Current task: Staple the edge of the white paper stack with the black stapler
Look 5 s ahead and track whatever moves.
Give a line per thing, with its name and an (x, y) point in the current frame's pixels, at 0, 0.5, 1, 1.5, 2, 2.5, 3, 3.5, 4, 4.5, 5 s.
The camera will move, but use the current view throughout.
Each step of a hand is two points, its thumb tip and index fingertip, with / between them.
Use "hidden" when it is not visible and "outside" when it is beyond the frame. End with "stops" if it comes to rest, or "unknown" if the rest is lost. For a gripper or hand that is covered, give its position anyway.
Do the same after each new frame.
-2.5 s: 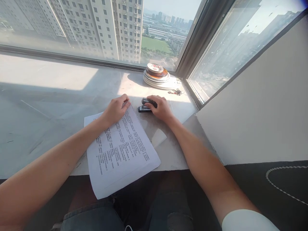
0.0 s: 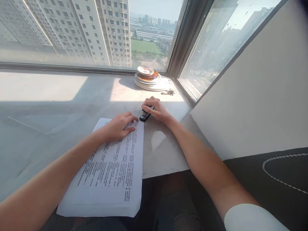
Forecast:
white printed paper stack: (110, 167) (110, 166) (110, 167) (110, 166) (110, 166) (109, 165) (111, 159) stops
black stapler: (146, 114) (150, 112) (148, 113) (148, 112) (147, 112) (145, 111) (142, 110) (140, 111) (140, 112) stops
left hand: (135, 128)/(138, 123) (136, 123)/(133, 119) (135, 124)/(135, 123) (135, 126)/(133, 122) (135, 124)/(131, 124) (130, 120)/(133, 119) (125, 114)/(130, 116) stops
right hand: (142, 106)/(144, 112) (147, 104)/(148, 110) (144, 105)/(147, 112) (145, 104)/(148, 111) (145, 104)/(148, 110) (142, 103)/(144, 108) (140, 104)/(138, 107) (135, 108)/(132, 107) (135, 108)/(130, 107) (134, 110)/(131, 109) (133, 110)/(131, 110)

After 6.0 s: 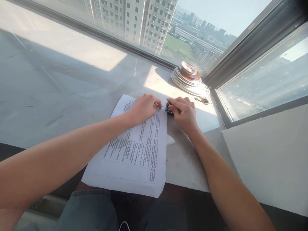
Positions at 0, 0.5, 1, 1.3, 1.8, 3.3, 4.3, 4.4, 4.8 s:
white printed paper stack: (133, 146) (134, 148) (132, 148) (131, 146) (130, 146) (134, 139) (155, 148) stops
black stapler: (172, 108) (172, 109) (169, 109) (174, 106) (179, 103) (181, 101) stops
left hand: (155, 105)/(161, 109) (154, 106)/(161, 110) (155, 105)/(161, 109) (154, 105)/(160, 110) (157, 106)/(162, 109) (160, 122)/(165, 115) (160, 117)/(163, 116) (160, 117)/(163, 116) (161, 113)/(164, 108)
right hand: (171, 104)/(165, 102) (171, 105)/(165, 102) (169, 106)/(162, 105) (177, 100)/(169, 96) (186, 97)/(180, 94) (182, 99)/(183, 95) (182, 99)/(183, 99) stops

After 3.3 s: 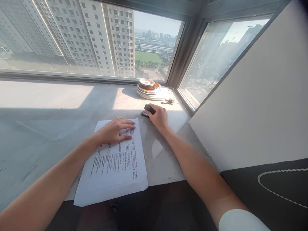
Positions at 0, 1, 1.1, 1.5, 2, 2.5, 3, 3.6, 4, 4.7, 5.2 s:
white printed paper stack: (114, 160) (136, 161) (136, 161) (135, 161) (132, 165) (132, 163) (123, 163) (112, 157) (113, 151) (116, 154) (116, 154)
black stapler: (149, 111) (149, 111) (149, 111) (149, 111) (145, 112) (148, 113) (147, 113) (150, 119) (157, 127) stops
left hand: (132, 137)/(137, 129) (131, 133)/(135, 130) (131, 133)/(135, 130) (132, 129)/(135, 123) (131, 130)/(136, 124) (130, 129)/(134, 121) (129, 127)/(135, 123) (129, 127)/(132, 122) (131, 128)/(134, 120) (128, 123)/(132, 119) (97, 124)/(102, 124)
right hand: (147, 111)/(146, 107) (147, 111)/(147, 110) (147, 110)/(147, 110) (147, 110)/(147, 110) (151, 106)/(148, 102) (161, 111)/(155, 107) (159, 108)/(154, 107) (149, 122)/(146, 114) (155, 118)/(154, 123) (165, 105)/(163, 105) (105, 124)/(103, 127)

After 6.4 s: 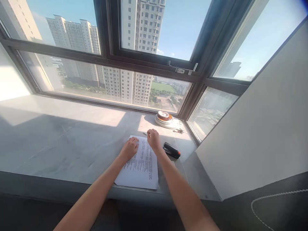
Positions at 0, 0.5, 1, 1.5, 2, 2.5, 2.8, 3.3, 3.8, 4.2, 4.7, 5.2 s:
white printed paper stack: (140, 163) (140, 161) (120, 158) (123, 163) (143, 166) (151, 164) (147, 164) (147, 164) (150, 160) (150, 159) (152, 156) (152, 156)
black stapler: (171, 151) (165, 148) (164, 147) (164, 147) (169, 145) (167, 137) (166, 137) (166, 136) (166, 137) (166, 138) (163, 135) (152, 137)
small silver staple strip: (145, 133) (146, 134) (132, 133) (118, 131) stops
left hand: (138, 145)/(140, 143) (146, 141)/(147, 136) (131, 139)/(131, 134) (136, 143)/(137, 136) (154, 146)/(154, 138) (148, 144)/(148, 140) (150, 144)/(151, 140) (150, 145)/(153, 142) (149, 142)/(152, 142) (151, 142)/(152, 140) (147, 132)/(147, 131) (148, 131)/(147, 130)
right hand: (150, 136)/(147, 136) (165, 147)/(165, 143) (164, 147)/(164, 143) (163, 146)/(164, 143) (169, 146)/(170, 144) (166, 138)/(168, 136) (164, 138)/(165, 135) (165, 136)/(167, 135) (175, 135)/(173, 136) (175, 135)/(172, 136) (163, 137)/(163, 135) (156, 139)/(150, 137)

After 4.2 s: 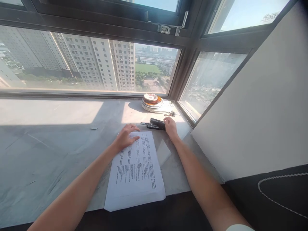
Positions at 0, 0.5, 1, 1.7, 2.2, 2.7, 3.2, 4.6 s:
black stapler: (156, 124) (153, 122) (139, 128) (140, 127) (147, 125) (138, 138) (139, 135) (139, 135)
left hand: (139, 135)/(140, 132) (131, 124)/(132, 122) (131, 123)/(131, 120) (131, 124)/(131, 121) (134, 127)/(135, 121) (107, 143)/(113, 141) (129, 137)/(133, 134) (95, 130)/(98, 129)
right hand: (166, 119)/(163, 121) (153, 125)/(152, 123) (144, 130)/(135, 129) (145, 129)/(137, 129) (147, 127)/(147, 123) (138, 141)/(139, 136) (137, 139)/(138, 133) (162, 120)/(163, 121)

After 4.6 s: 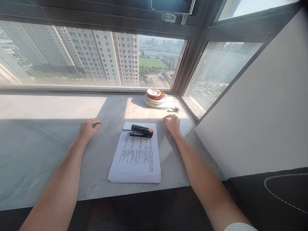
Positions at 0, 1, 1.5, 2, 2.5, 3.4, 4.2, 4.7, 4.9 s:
white printed paper stack: (136, 153) (136, 153) (136, 153) (136, 153) (143, 154) (146, 163) (144, 157) (121, 175) (128, 173)
black stapler: (141, 131) (141, 131) (143, 130) (139, 134) (161, 115) (153, 121) (155, 122) (152, 125) (150, 129)
small silver staple strip: (96, 124) (123, 131) hidden hidden hidden hidden hidden hidden hidden
left hand: (99, 125)/(102, 124) (130, 133)/(130, 132) (125, 134)/(126, 133) (134, 135)/(130, 130) (130, 132)/(134, 126) (132, 135)/(135, 133) (131, 130)/(134, 130) (133, 135)/(139, 137) (135, 135)/(140, 137)
right hand: (164, 117)/(165, 117) (142, 134)/(138, 126) (144, 132)/(141, 126) (139, 136)/(137, 130) (162, 116)/(163, 114) (153, 122)/(154, 119) (156, 123)/(151, 117) (154, 122)/(149, 120) (150, 124)/(147, 124)

